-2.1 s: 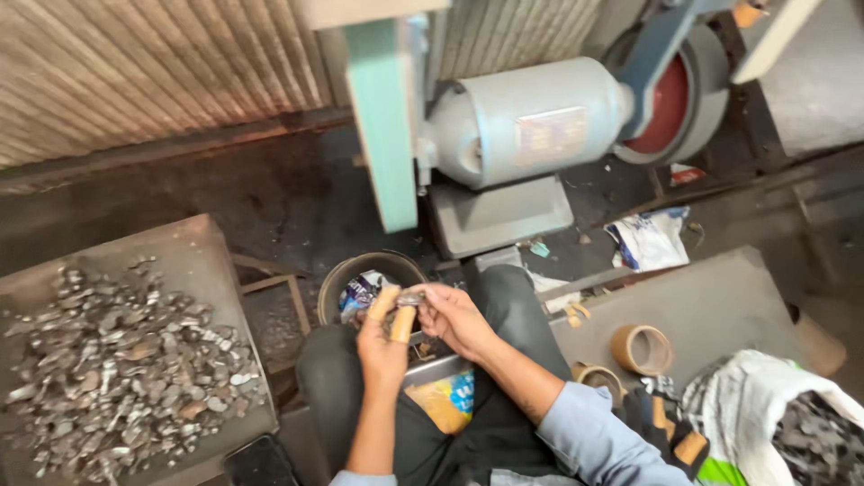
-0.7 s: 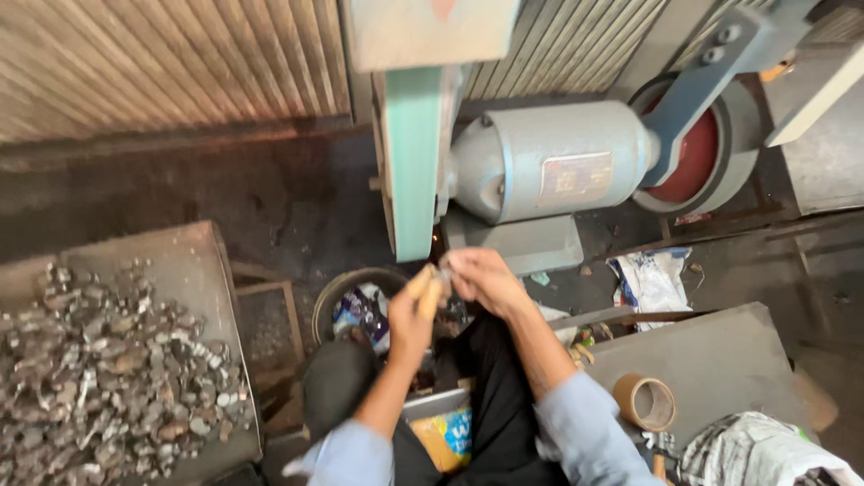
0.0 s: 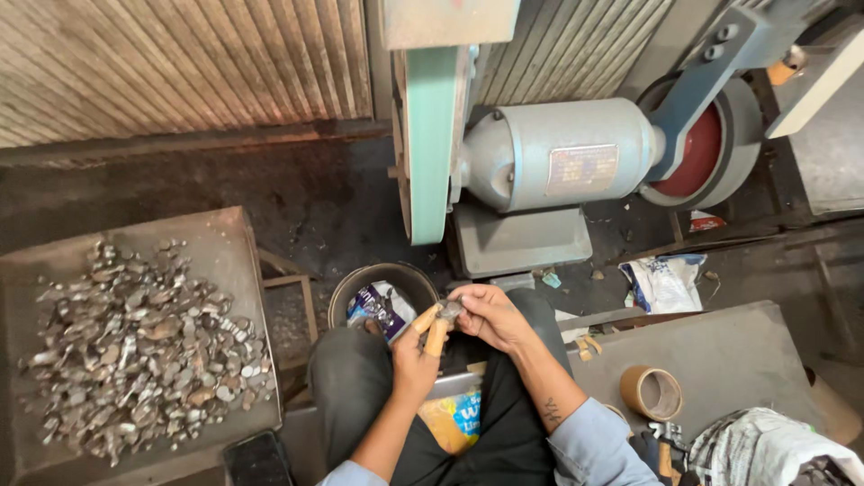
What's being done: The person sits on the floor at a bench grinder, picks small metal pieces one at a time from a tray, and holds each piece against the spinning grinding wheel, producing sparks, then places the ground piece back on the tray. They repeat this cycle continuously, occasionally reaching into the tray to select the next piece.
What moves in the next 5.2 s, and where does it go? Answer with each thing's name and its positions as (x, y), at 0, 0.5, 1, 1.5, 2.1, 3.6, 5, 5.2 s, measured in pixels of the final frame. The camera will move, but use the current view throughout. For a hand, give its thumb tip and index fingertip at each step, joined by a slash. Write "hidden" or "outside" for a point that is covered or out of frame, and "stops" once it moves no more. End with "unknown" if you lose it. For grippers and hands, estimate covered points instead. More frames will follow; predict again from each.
small metal piece: (451, 309) (442, 251) (446, 259) hidden hidden hidden hidden hidden
small metal piece: hidden hidden hidden hidden (407, 334) (441, 252) hidden hidden
left hand: (443, 324)/(439, 304) (436, 257)/(443, 250) (434, 270)/(431, 256) (241, 294)/(242, 284) (397, 334)/(383, 304) (433, 255)/(440, 250) (237, 288)/(234, 265) (259, 273)/(252, 257)
right hand: (466, 294)/(453, 298) (451, 232)/(447, 245) (462, 255)/(461, 243) (432, 380)/(425, 345) (415, 349)/(412, 319) (456, 241)/(450, 239) (430, 356)/(424, 328) (415, 361)/(408, 337)

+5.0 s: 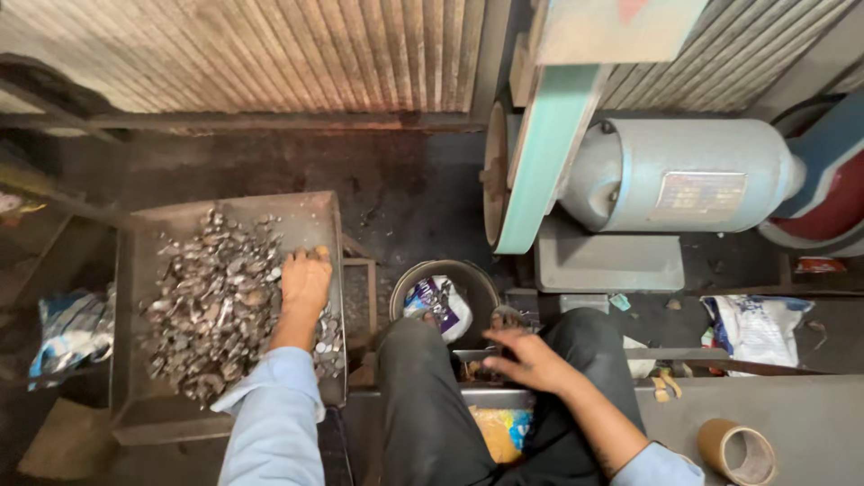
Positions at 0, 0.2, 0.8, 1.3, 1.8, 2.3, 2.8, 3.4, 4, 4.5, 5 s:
small metal piece: hidden (346, 267) (518, 321) (513, 262) (518, 307) (517, 350) hidden hidden hidden hidden hidden
small metal piece: hidden hidden hidden hidden hidden hidden hidden (388, 300) (509, 351) (513, 265) (519, 262)
left hand: (317, 267)/(317, 245) (340, 257)/(335, 240) (501, 331)/(504, 314) (504, 274)/(510, 263) (504, 313)/(511, 300) (507, 363)/(499, 335) (483, 345)/(466, 312) (385, 302)/(388, 287) (500, 362)/(502, 342) (503, 275)/(512, 266) (512, 263)/(520, 256)
right hand: (491, 364)/(488, 334) (476, 368)/(471, 341) (542, 311)/(530, 316) (529, 248)/(523, 258) (542, 298)/(534, 288) (536, 340)/(522, 340) (526, 346)/(530, 319) (474, 368)/(468, 337) (528, 340)/(517, 330) (531, 258)/(521, 250) (534, 253)/(521, 246)

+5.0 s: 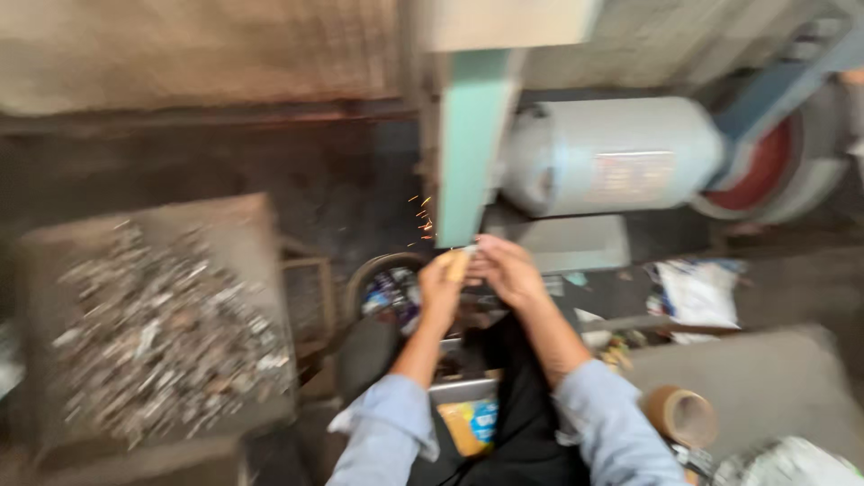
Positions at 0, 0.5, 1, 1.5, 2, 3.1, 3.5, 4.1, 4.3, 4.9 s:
small metal piece: hidden hidden (456, 361) (471, 345) (465, 252) hidden hidden hidden hidden hidden
small metal piece: hidden hidden hidden hidden hidden hidden (430, 329) (466, 268) (466, 247) (480, 270)
left hand: (463, 254)/(470, 245) (259, 284)/(260, 260) (441, 363)/(439, 332) (461, 358)/(461, 336) (457, 263)/(464, 254) (237, 272)/(237, 249) (407, 320)/(411, 307) (453, 279)/(457, 265) (456, 255)/(464, 249) (465, 281)/(469, 264)
right hand: (483, 241)/(471, 234) (446, 360)/(438, 333) (463, 387)/(478, 364) (493, 337)/(482, 337) (480, 236)/(476, 253) (451, 353)/(449, 325) (451, 343)/(453, 316) (483, 251)/(475, 263) (479, 228)/(473, 243) (493, 253)/(483, 258)

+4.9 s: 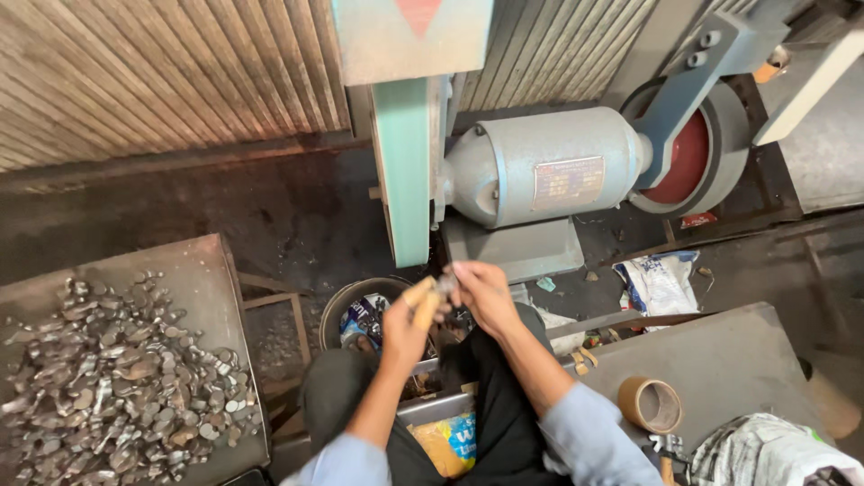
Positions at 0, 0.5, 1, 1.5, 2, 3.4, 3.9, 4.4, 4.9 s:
small metal piece: (445, 285) (449, 347) (433, 265) (437, 269) hidden hidden hidden hidden hidden
small metal piece: hidden hidden hidden hidden hidden (429, 269) (446, 294) (470, 390) (441, 365)
left hand: (432, 297)/(434, 280) (436, 364)/(434, 340) (424, 275)/(433, 269) (425, 275)/(428, 266) (229, 312)/(212, 296) (421, 274)/(430, 270) (434, 309)/(435, 291) (454, 399)/(449, 380) (436, 387)/(426, 355)
right hand: (456, 267)/(447, 273) (464, 329)/(454, 327) (443, 247)/(440, 262) (452, 254)/(446, 259) (412, 388)/(404, 365) (441, 252)/(434, 252) (461, 288)/(450, 280) (489, 380)/(474, 362) (458, 354)/(458, 362)

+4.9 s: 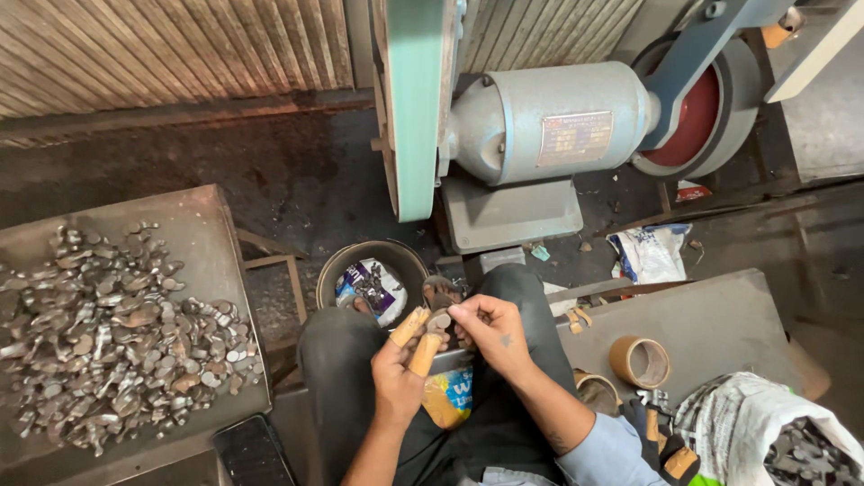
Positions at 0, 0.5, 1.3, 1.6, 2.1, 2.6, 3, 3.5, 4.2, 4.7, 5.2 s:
small metal piece: hidden hidden hidden (318, 297) (449, 322) (435, 264) (429, 230) (429, 257) hidden hidden hidden
small metal piece: hidden hidden hidden hidden hidden hidden hidden hidden (411, 291) (430, 265) (431, 229)
left hand: (434, 342)/(425, 312) (432, 333)/(426, 312) (203, 296)/(206, 285) (302, 298)/(299, 274) (446, 340)/(439, 314) (425, 276)/(429, 263) (420, 235)/(428, 233) (352, 267)/(343, 253) (407, 307)/(397, 285) (421, 276)/(423, 261) (422, 235)/(431, 233)
right hand: (457, 311)/(456, 319) (456, 309)/(450, 312) (420, 353)/(414, 323) (402, 336)/(395, 304) (444, 302)/(433, 300) (450, 255)/(439, 250) (440, 214)/(432, 211) (453, 254)/(450, 239) (432, 287)/(415, 285) (448, 253)/(435, 252) (441, 213)/(432, 213)

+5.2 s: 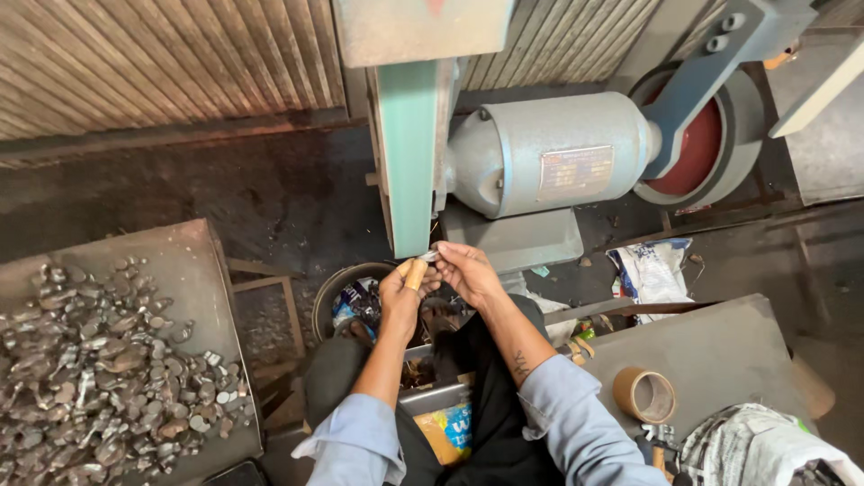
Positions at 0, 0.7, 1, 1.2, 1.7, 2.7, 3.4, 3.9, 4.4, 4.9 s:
small metal piece: hidden hidden hidden (400, 326) (431, 311) (425, 274) hidden hidden hidden hidden
small metal piece: hidden hidden hidden hidden hidden hidden (320, 311) (430, 320) (424, 253) (434, 275)
left hand: (419, 262)/(429, 259) (208, 322)/(209, 314) (312, 317)/(291, 295) (405, 328)/(386, 302) (422, 325)/(424, 307) (380, 281)/(371, 264) (307, 321)/(272, 292) (420, 333)/(418, 312) (414, 261)/(423, 256) (376, 291)/(369, 274)
right hand: (439, 240)/(430, 240) (436, 328)/(428, 310) (391, 360)/(387, 327) (413, 338)/(411, 310) (451, 301)/(441, 296) (449, 273)/(448, 254) (401, 356)/(391, 340) (451, 306)/(438, 310) (433, 234)/(428, 243) (448, 276)/(448, 254)

